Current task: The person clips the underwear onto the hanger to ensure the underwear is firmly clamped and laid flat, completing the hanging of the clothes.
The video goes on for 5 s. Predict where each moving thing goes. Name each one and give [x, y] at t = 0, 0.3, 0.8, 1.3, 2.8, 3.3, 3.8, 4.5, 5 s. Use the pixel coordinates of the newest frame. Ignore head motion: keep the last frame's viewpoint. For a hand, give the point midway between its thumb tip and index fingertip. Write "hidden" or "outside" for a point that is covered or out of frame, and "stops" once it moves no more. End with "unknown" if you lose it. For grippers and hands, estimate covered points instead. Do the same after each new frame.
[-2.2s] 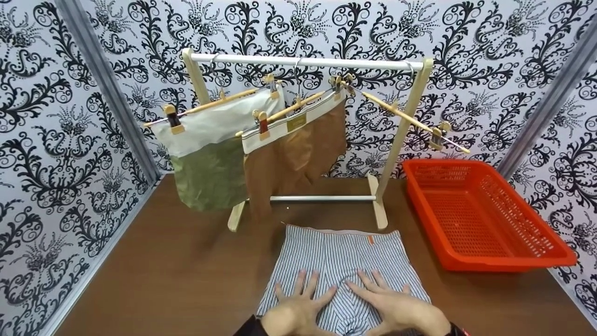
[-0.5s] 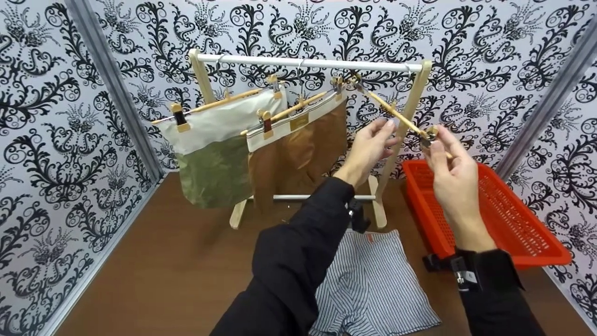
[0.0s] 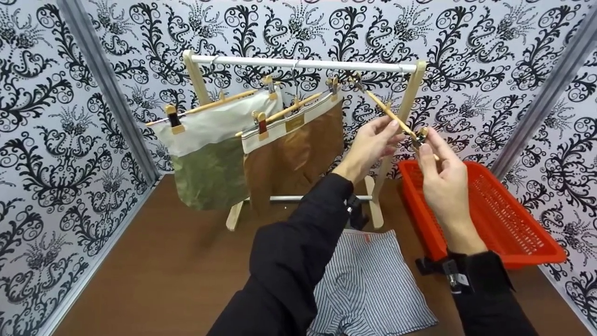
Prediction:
wooden clip hanger: [394, 118] [397, 112] [402, 115] [396, 135] [388, 176] [356, 198] [341, 210] [341, 220] [340, 223]
left hand: [400, 122] [405, 116] [410, 121] [407, 146] [317, 153] [306, 182] [298, 205] [301, 214] [300, 221]
right hand: [428, 137] [428, 133] [426, 146] [416, 174] [444, 197] [406, 201] [385, 206] [379, 217] [378, 219]

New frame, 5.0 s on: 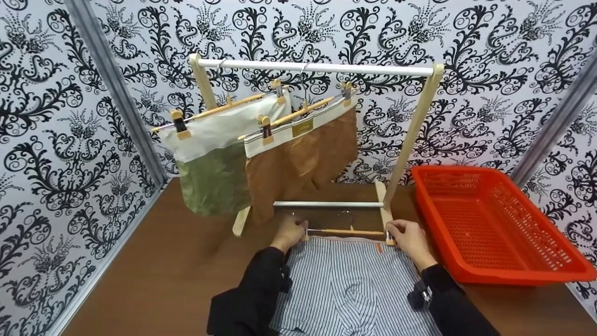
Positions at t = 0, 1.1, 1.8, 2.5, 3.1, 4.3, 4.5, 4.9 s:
wooden clip hanger: [350, 231] [351, 235] [354, 236] [354, 236] [359, 236] [367, 239] stops
striped boxer shorts: [351, 286] [351, 286] [339, 288] stops
left hand: [308, 228] [302, 240] [304, 241] [303, 246] [304, 246] [303, 244] [303, 240] [300, 238]
right hand: [390, 228] [392, 230] [307, 232] [310, 235] [305, 230] [308, 221] [306, 228] [305, 231]

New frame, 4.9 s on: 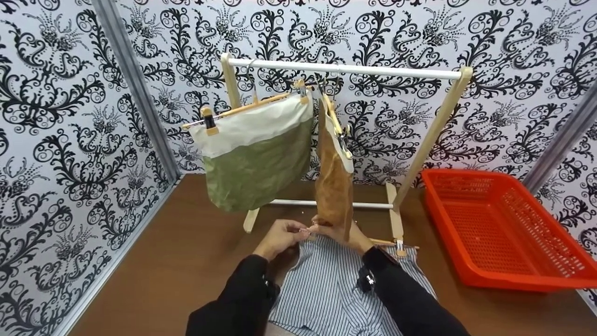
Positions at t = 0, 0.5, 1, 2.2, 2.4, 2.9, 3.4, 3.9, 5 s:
wooden clip hanger: [374, 241] [376, 242] [349, 239] [353, 239] [355, 239] [353, 239] [354, 239] [352, 238] [352, 232]
striped boxer shorts: [347, 287] [348, 287] [350, 288] [372, 291] [374, 291] [372, 289] [373, 291] [374, 292] [376, 288]
left hand: [310, 236] [310, 237] [311, 227] [398, 248] [400, 249] [398, 249] [399, 251] [398, 244] [400, 226]
right hand: [315, 229] [317, 228] [354, 232] [410, 261] [412, 258] [407, 257] [401, 255] [406, 251] [405, 239]

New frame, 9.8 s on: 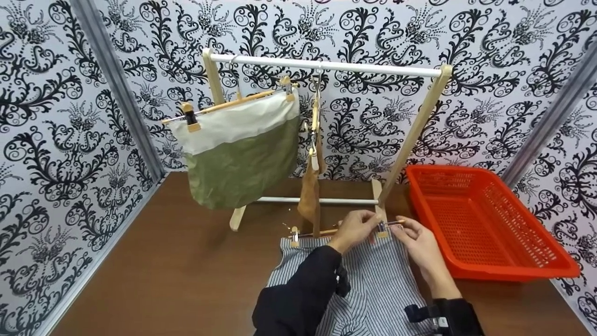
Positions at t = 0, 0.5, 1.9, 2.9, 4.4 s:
wooden clip hanger: [334, 231] [352, 233] [340, 233] [348, 229] [375, 208]
striped boxer shorts: [357, 284] [351, 285] [347, 283] [351, 280] [373, 266]
left hand: [384, 221] [360, 216] [335, 235] [343, 230] [370, 206]
right hand: [397, 225] [399, 229] [371, 251] [384, 238] [403, 229]

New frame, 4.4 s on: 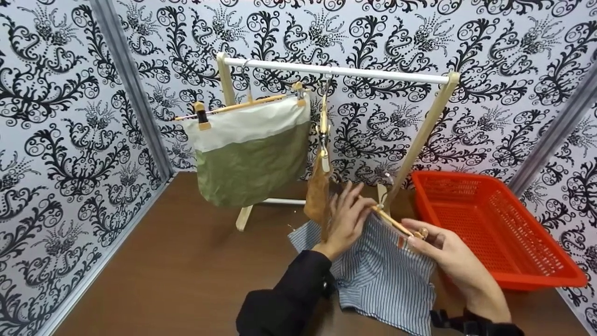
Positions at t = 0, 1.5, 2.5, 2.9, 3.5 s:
wooden clip hanger: [381, 212] [395, 191] [411, 129] [411, 119] hidden
striped boxer shorts: [378, 269] [381, 242] [397, 188] [398, 182] hidden
left hand: [375, 210] [381, 172] [396, 117] [399, 108] unknown
right hand: [408, 233] [409, 225] [429, 162] [426, 144] unknown

